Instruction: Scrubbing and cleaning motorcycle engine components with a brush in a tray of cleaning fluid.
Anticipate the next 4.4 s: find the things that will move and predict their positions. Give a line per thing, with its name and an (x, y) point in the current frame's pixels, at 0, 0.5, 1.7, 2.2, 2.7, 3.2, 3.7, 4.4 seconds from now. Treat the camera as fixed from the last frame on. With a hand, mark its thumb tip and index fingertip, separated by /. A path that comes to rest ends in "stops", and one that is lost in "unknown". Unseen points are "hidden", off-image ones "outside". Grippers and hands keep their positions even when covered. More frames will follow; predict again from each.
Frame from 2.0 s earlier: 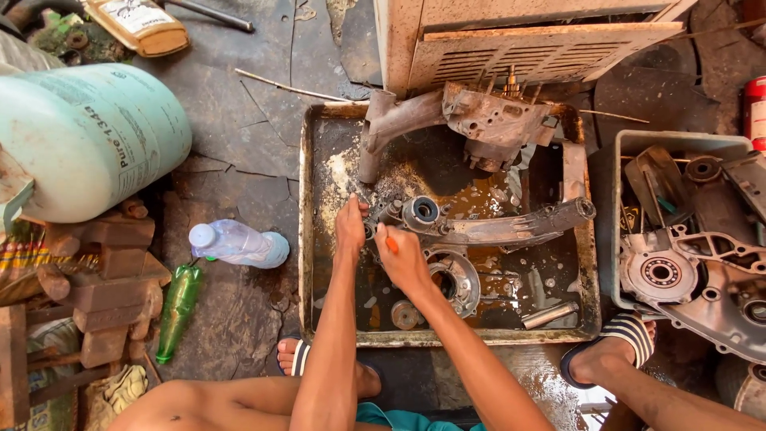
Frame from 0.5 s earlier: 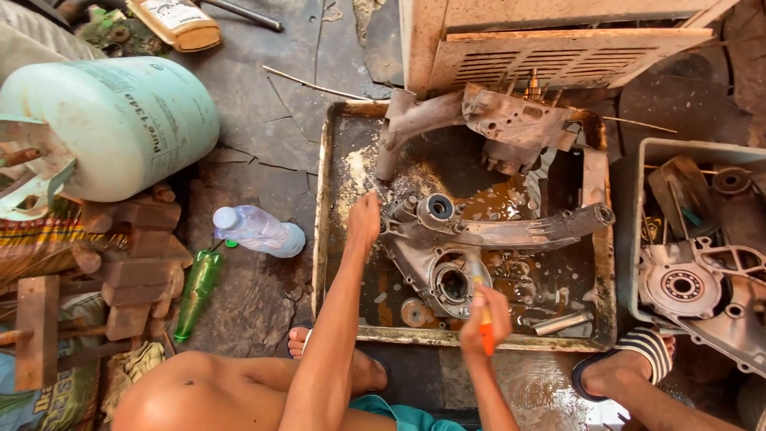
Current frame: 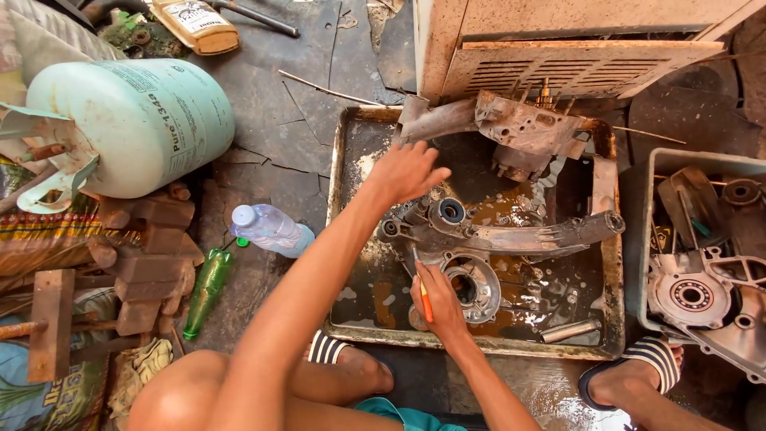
orange-handled brush: (423, 291) (402, 286) (401, 282) (397, 280) (414, 280) (420, 286) (413, 298) (417, 302)
left hand: (447, 171)/(431, 160) (411, 230)/(434, 199) (392, 240)/(391, 224) stops
right hand: (414, 280)/(413, 263) (396, 279)/(397, 263) (394, 271)/(395, 258) (391, 274)/(394, 263) (405, 272)/(403, 262) (409, 273)/(406, 263) (407, 291)/(405, 279) (411, 294)/(409, 284)

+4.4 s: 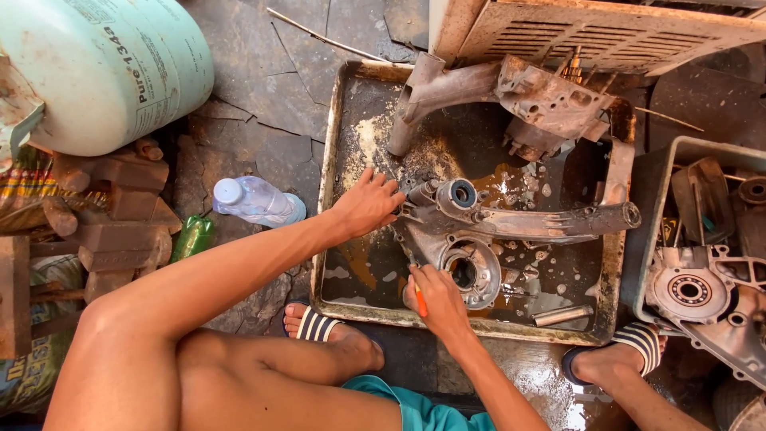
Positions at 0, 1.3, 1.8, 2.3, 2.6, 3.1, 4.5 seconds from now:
orange-handled brush: (416, 287) (417, 303) (412, 297) (411, 300) (424, 302) (377, 311) (461, 289)
right hand: (411, 279)/(409, 268) (406, 298)/(409, 289) (404, 287)/(407, 282) (407, 300)/(408, 290) (414, 291)/(413, 286) (374, 312)/(375, 303) (451, 268)/(441, 264)

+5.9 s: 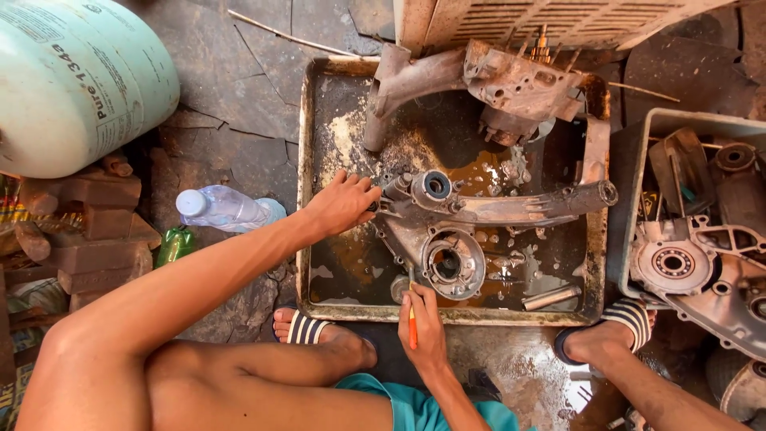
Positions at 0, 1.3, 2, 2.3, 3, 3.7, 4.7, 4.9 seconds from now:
orange-handled brush: (412, 311) (484, 264) (513, 267) (534, 299) (468, 310) (407, 313) (393, 283) (392, 277)
right hand: (405, 302)/(402, 293) (479, 241)/(462, 245) (511, 247)/(499, 245) (534, 282)/(522, 280) (460, 295)/(450, 291) (398, 302)/(402, 295) (384, 271)/(384, 265) (382, 265)/(381, 258)

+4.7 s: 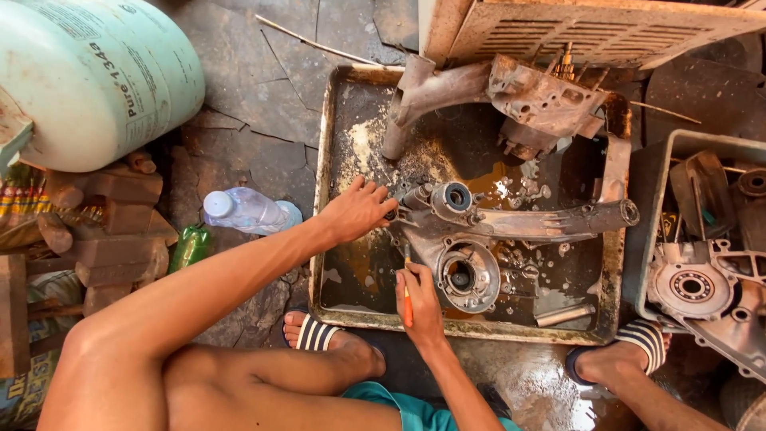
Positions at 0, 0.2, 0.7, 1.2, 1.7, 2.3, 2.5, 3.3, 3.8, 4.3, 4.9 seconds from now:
orange-handled brush: (407, 291) (407, 285) (387, 272) (408, 274) (394, 276) (403, 225) (388, 196) (393, 172) (411, 184) (425, 205) (433, 222)
left hand: (387, 225)/(386, 206) (384, 225)/(379, 202) (380, 222)/(372, 202) (372, 223)/(365, 203) (364, 213)/(362, 199) (348, 223)/(347, 205) (348, 224)/(346, 207) (342, 235)/(336, 219) (368, 222)/(362, 203) (363, 226)/(357, 206) (377, 230)/(372, 198)
right hand: (398, 278)/(398, 273) (396, 273)/(396, 266) (380, 261)/(382, 255) (401, 270)/(396, 260) (384, 265)/(380, 259) (381, 214)/(387, 230) (371, 190)/(388, 213) (374, 163)/(391, 187) (394, 170)/(396, 200) (407, 188)/(400, 211) (420, 202)/(417, 222)

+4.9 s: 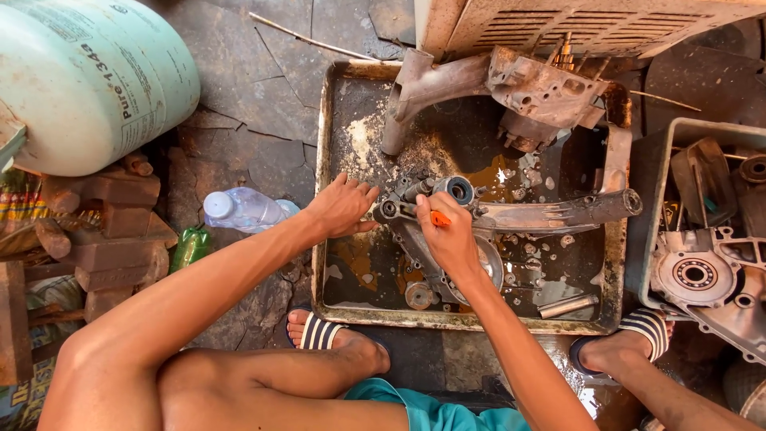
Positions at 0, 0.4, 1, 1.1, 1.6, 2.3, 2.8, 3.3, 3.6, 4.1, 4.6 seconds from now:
orange-handled brush: (432, 217) (426, 198) (423, 194) (427, 190) (428, 215) (438, 259) (430, 255) (427, 245) (426, 242) (436, 265) (440, 269)
right hand: (418, 197)/(416, 217) (413, 187)/(414, 211) (405, 192)/(421, 218) (410, 182)/(425, 210) (415, 209)/(431, 225) (424, 254)/(425, 250) (418, 251)/(421, 247) (416, 241)/(416, 236) (412, 238)/(412, 232) (422, 256)/(421, 251) (430, 265)/(428, 260)

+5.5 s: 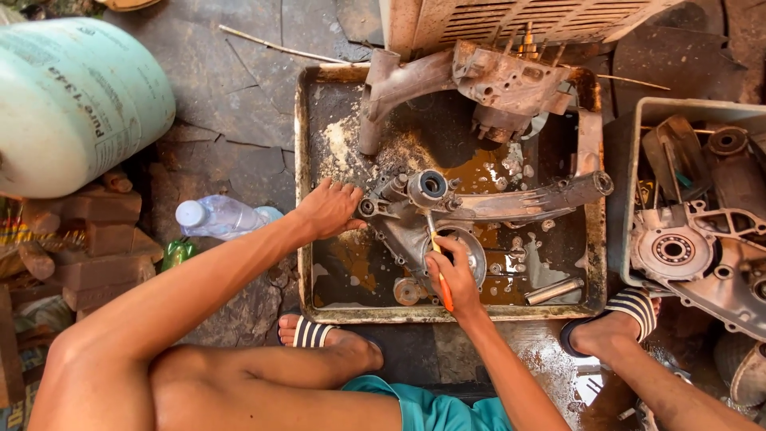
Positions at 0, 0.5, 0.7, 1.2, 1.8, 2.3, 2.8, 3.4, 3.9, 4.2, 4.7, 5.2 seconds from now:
orange-handled brush: (438, 263) (446, 264) (441, 267) (444, 263) (382, 316) (466, 255) (451, 240) (459, 228) (454, 254) (387, 307) (420, 254) (424, 232)
right hand: (429, 260)/(427, 255) (434, 263)/(433, 258) (429, 260)/(428, 257) (435, 254)/(430, 255) (368, 307)/(380, 313) (471, 243)/(452, 242) (441, 224)/(434, 229) (449, 213)/(442, 218) (448, 231)/(436, 241) (374, 294)/(379, 299) (410, 249)/(408, 251) (416, 222)/(409, 221)

